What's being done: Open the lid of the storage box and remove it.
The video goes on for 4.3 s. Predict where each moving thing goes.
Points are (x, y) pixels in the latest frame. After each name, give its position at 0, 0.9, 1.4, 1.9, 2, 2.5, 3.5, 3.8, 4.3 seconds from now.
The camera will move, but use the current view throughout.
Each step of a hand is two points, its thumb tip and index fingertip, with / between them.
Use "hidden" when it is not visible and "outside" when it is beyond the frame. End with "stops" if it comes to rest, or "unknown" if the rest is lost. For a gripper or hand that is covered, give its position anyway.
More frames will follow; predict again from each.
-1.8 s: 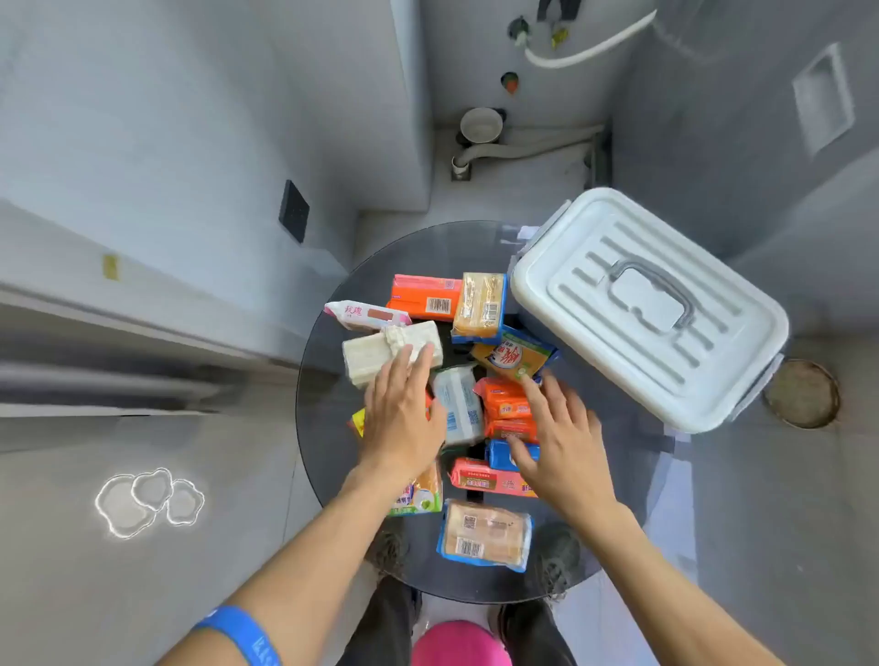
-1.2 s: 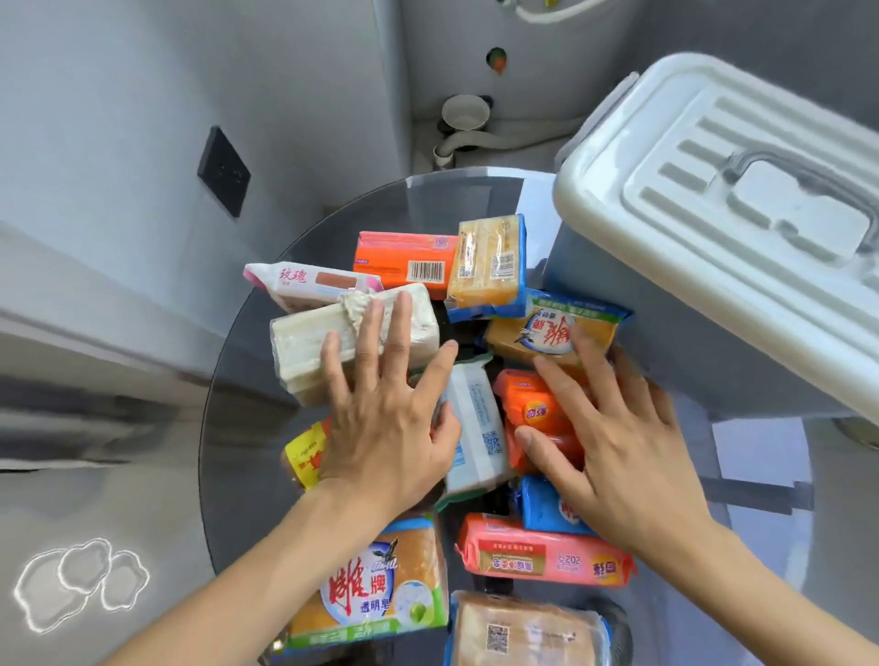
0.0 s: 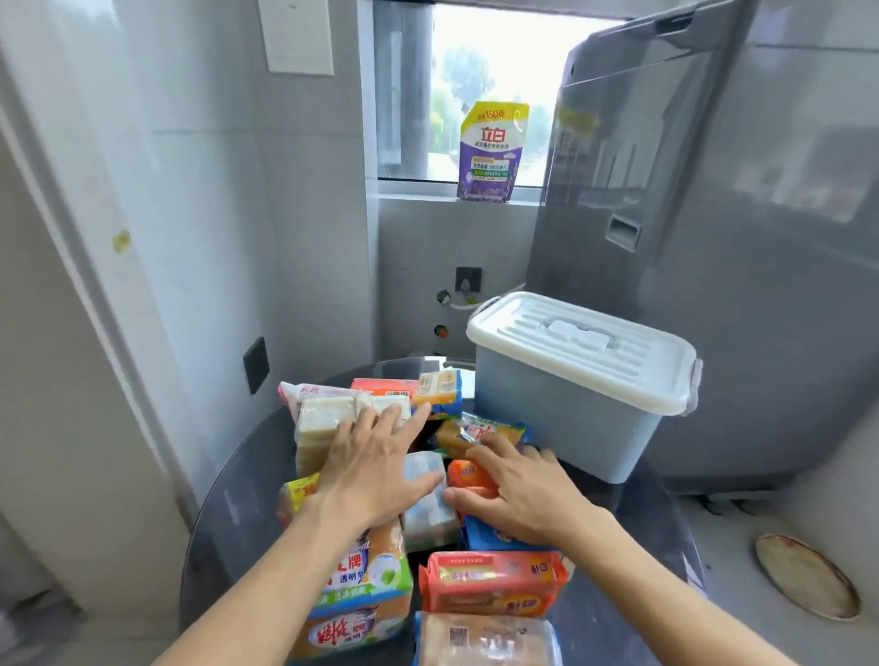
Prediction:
white storage box lid: (582, 346) (582, 346) (582, 346) (582, 346) (582, 346) (582, 346) (584, 358) (610, 352) (646, 343)
light blue storage box: (566, 405) (566, 405) (566, 405) (566, 405) (566, 405) (566, 405) (566, 405) (566, 405) (573, 426)
left hand: (440, 464)/(424, 396) (475, 317)/(462, 332) (510, 312)/(512, 305) (588, 361)/(585, 342) (587, 361)/(583, 339) (587, 361)/(583, 337) (573, 403)/(569, 368) (552, 332)/(558, 308) (560, 417)/(565, 381)
right hand: (446, 493)/(463, 467) (571, 405)/(564, 374) (564, 401)/(555, 372) (674, 380)/(672, 364) (696, 372)/(702, 388) (717, 396)/(703, 417) (576, 393)/(587, 373) (596, 393)/(611, 376) (629, 374)/(651, 363)

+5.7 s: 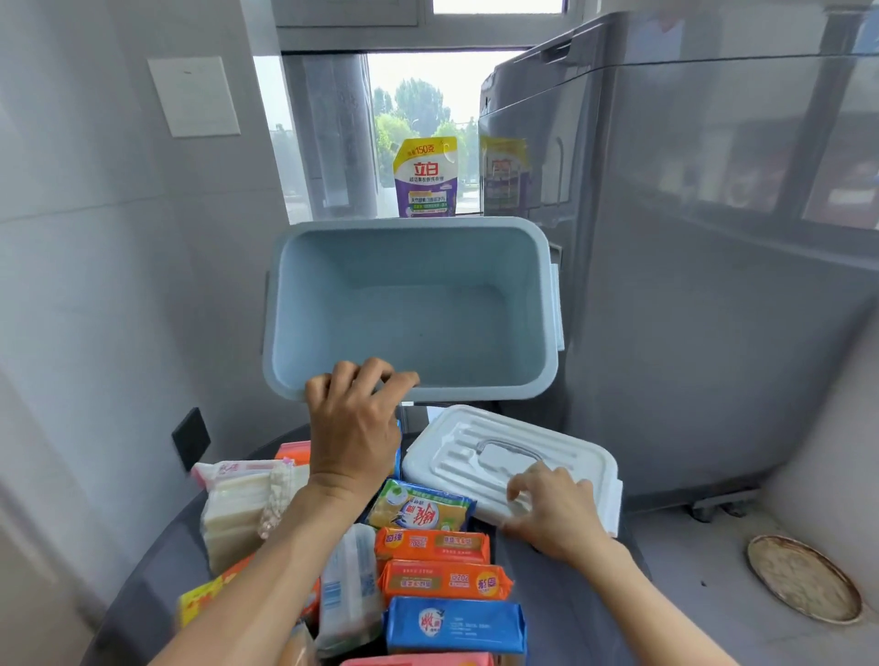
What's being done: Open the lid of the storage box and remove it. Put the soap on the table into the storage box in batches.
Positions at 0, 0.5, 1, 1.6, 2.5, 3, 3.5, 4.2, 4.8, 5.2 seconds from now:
white storage box lid: (508, 467) (511, 493) stops
light blue storage box: (415, 310) (497, 382) (523, 422) (518, 431) (510, 435) stops
orange wrapped soap bar: (433, 545) (433, 545) (433, 545) (433, 545) (435, 555) (442, 547) (419, 517) (477, 332) (478, 426) (472, 430)
orange wrapped soap bar: (445, 579) (445, 579) (445, 579) (445, 579) (440, 586) (443, 588) (460, 564) (577, 334) (521, 413) (528, 452)
left hand: (368, 403)/(405, 379) (458, 388)/(484, 382) (445, 413)/(444, 405) (432, 416)/(433, 415) (414, 547)/(449, 522) (431, 561)/(442, 530) (403, 530)/(409, 507) (487, 339)/(462, 339) (449, 433)/(458, 427) (452, 436)/(442, 426)
right hand: (505, 514)/(509, 495) (554, 396)/(554, 367) (574, 433)/(558, 434) (570, 437)/(545, 431) (488, 621)/(458, 597) (463, 606)/(463, 565) (497, 564)/(485, 535) (586, 308)/(545, 334) (504, 436)/(538, 418) (501, 470)/(543, 471)

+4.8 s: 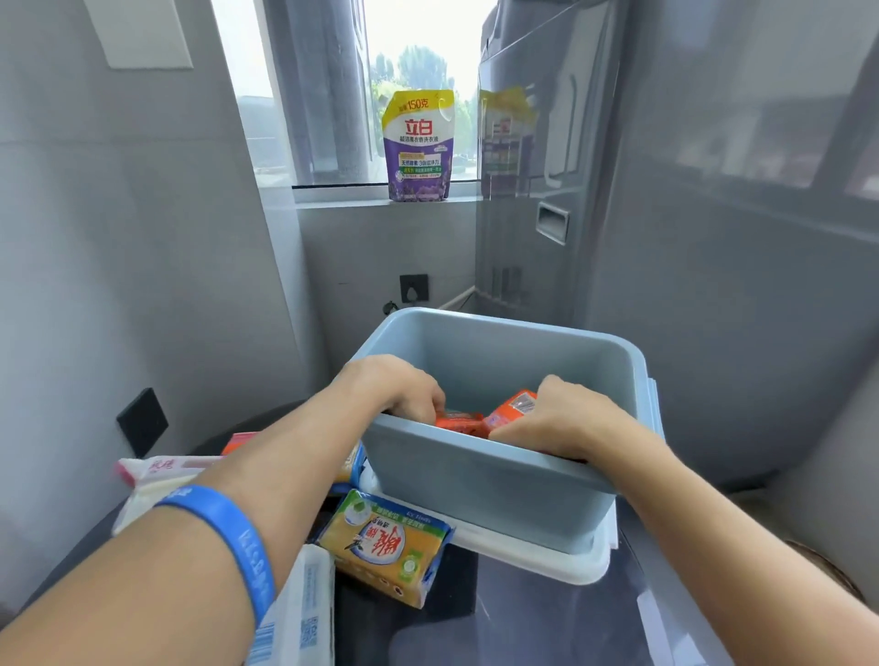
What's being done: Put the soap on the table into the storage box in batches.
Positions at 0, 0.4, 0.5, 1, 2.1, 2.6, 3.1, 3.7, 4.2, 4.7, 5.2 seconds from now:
orange wrapped soap bar: (460, 424) (452, 430) (434, 408) hidden hidden hidden hidden hidden hidden hidden hidden
orange wrapped soap bar: (511, 411) (517, 459) (511, 468) (496, 465) (425, 408) hidden hidden hidden hidden hidden hidden
yellow soap bar with green and blue label: (385, 545) (385, 545) (385, 545) (385, 545) (385, 545) (385, 545) (394, 585) (334, 500) (244, 487) (335, 361) (463, 363)
yellow soap bar with blue wrapper edge: outside outside outside outside outside outside outside (425, 607) (457, 525) (454, 383) (507, 378)
left hand: (425, 432)/(438, 423) (428, 436)/(416, 424) (432, 432)/(413, 406) (407, 450)/(415, 410) (383, 372)/(400, 393) (350, 490)/(367, 452) (370, 603)/(394, 513) (358, 523)/(333, 467) (272, 428)/(365, 438) (369, 281)/(429, 302) (478, 335)/(484, 368)
right hand: (488, 441)/(532, 419) (483, 483)/(535, 485) (485, 485)/(532, 491) (510, 445)/(520, 463) (431, 442)/(448, 441) (454, 433)/(438, 407) outside (418, 595)/(403, 580) (441, 526)/(390, 529) (396, 296)/(415, 358) (494, 322)/(494, 367)

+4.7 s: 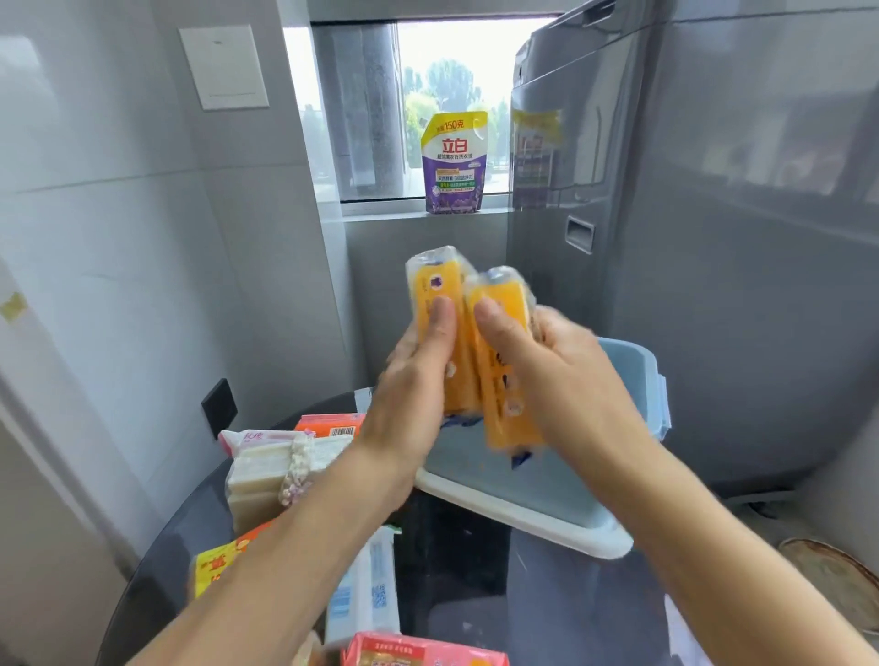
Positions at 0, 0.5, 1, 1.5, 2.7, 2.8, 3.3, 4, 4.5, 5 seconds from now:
yellow soap bar with green and blue label: (442, 334) (505, 355) (499, 386) (503, 401) (472, 408) stops
yellow soap bar with blue wrapper edge: (505, 360) (540, 369) (529, 385) (521, 406) hidden hidden hidden hidden hidden (501, 415)
pink and orange wrapped soap bar: (423, 652) (423, 652) (423, 652) (423, 652) (423, 652) (423, 652) outside (511, 554) (415, 536) (390, 521)
left hand: (451, 286)/(485, 302) (516, 332)/(520, 360) (493, 397)/(489, 396) (484, 404)/(491, 404) (330, 410)/(349, 368) (298, 433)/(322, 402) (310, 553)/(316, 532) (399, 573)/(402, 556) (305, 413)/(307, 411) (331, 426)/(330, 416)
right hand: (475, 295)/(478, 341) (530, 321)/(529, 360) (524, 362)/(532, 391) (535, 412)/(535, 421) (480, 406)/(446, 373) (437, 461)/(402, 434) outside (498, 564)/(496, 550) (404, 540)/(413, 533) (375, 530)/(391, 519)

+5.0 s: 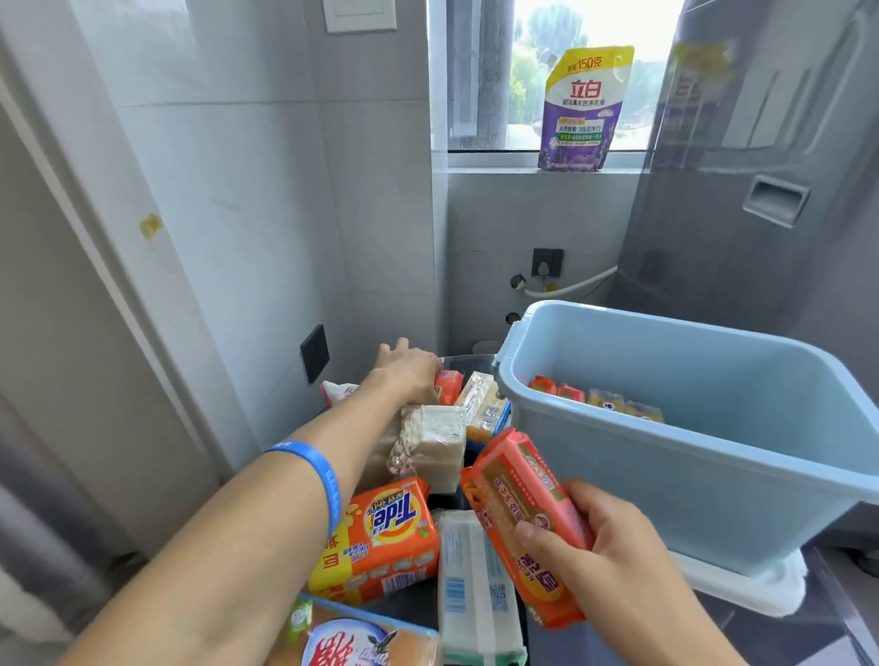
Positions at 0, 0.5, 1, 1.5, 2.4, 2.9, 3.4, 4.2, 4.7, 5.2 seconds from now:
pink and orange wrapped soap bar: (529, 526) (650, 383) (821, 293) (751, 388) (713, 406) (699, 424) (700, 437) (713, 441) (722, 443) (722, 443)
orange wrapped soap bar with barcode: (445, 386) (501, 234) (727, 293) (694, 355) (676, 422) (677, 420) (682, 433) stops
left hand: (434, 393)/(432, 381) (513, 182)/(513, 240) (729, 221)/(737, 267) (704, 323)/(705, 351) (698, 422)/(694, 424) (644, 436)/(656, 417) (646, 449)/(644, 425) (533, 410)/(567, 407) (455, 440)/(522, 394) (455, 441)/(523, 396)
right hand: (512, 534)/(529, 523) (647, 370)/(644, 356) (874, 264)/(842, 282) (781, 345)/(779, 365) (739, 398)/(741, 401) (728, 437)/(705, 438) (717, 447)/(680, 428) (640, 403)/(586, 395) (461, 621)/(451, 563) outside

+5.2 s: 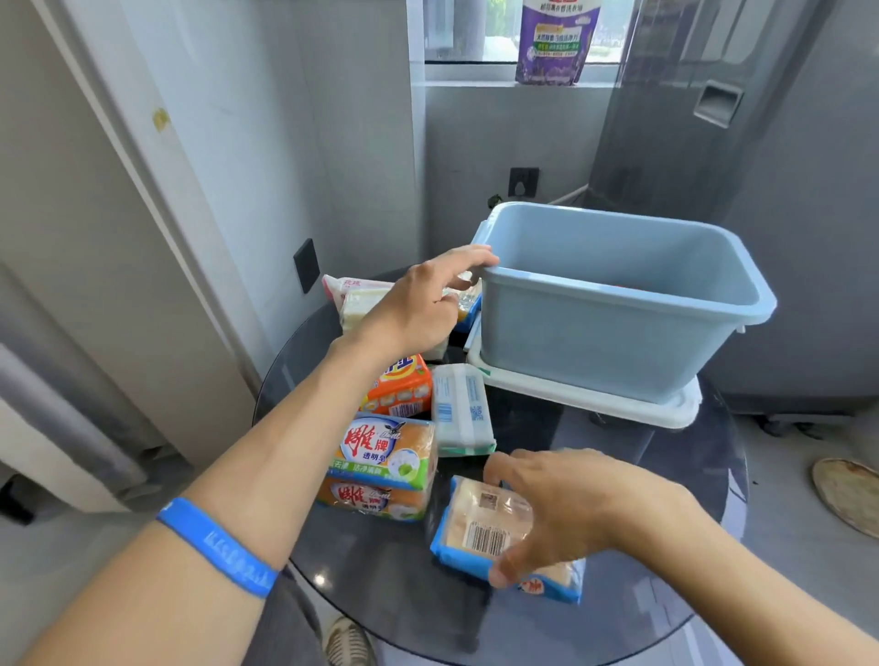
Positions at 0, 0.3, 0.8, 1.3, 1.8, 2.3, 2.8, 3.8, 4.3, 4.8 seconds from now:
large tan soap pack with blue edges: (508, 538) (530, 509) (632, 345) (545, 438) (530, 409) (554, 432) (554, 432) (554, 432) (554, 432) (541, 432)
yellow soap bar with blue edge and barcode: (467, 302) (467, 302) (467, 302) (463, 296) (457, 240) (511, 131) (763, 188) (678, 302) (690, 296) (690, 296)
left hand: (443, 298)/(496, 261) (450, 291)/(493, 261) (395, 270)/(426, 254) (457, 306)/(456, 286) (465, 255)/(440, 251) (539, 159)/(499, 135) (595, 321)/(598, 283) (603, 307)/(594, 296) (594, 312)/(586, 301) (533, 303)/(524, 295)
right hand: (491, 575)/(498, 491) (524, 545)/(522, 482) (604, 356)/(569, 349) (501, 425)/(522, 413) (502, 373)/(514, 355) (561, 249)/(585, 199) (756, 190)/(818, 157) (697, 295)/(707, 303) (676, 234)/(669, 242) (542, 454)/(548, 399)

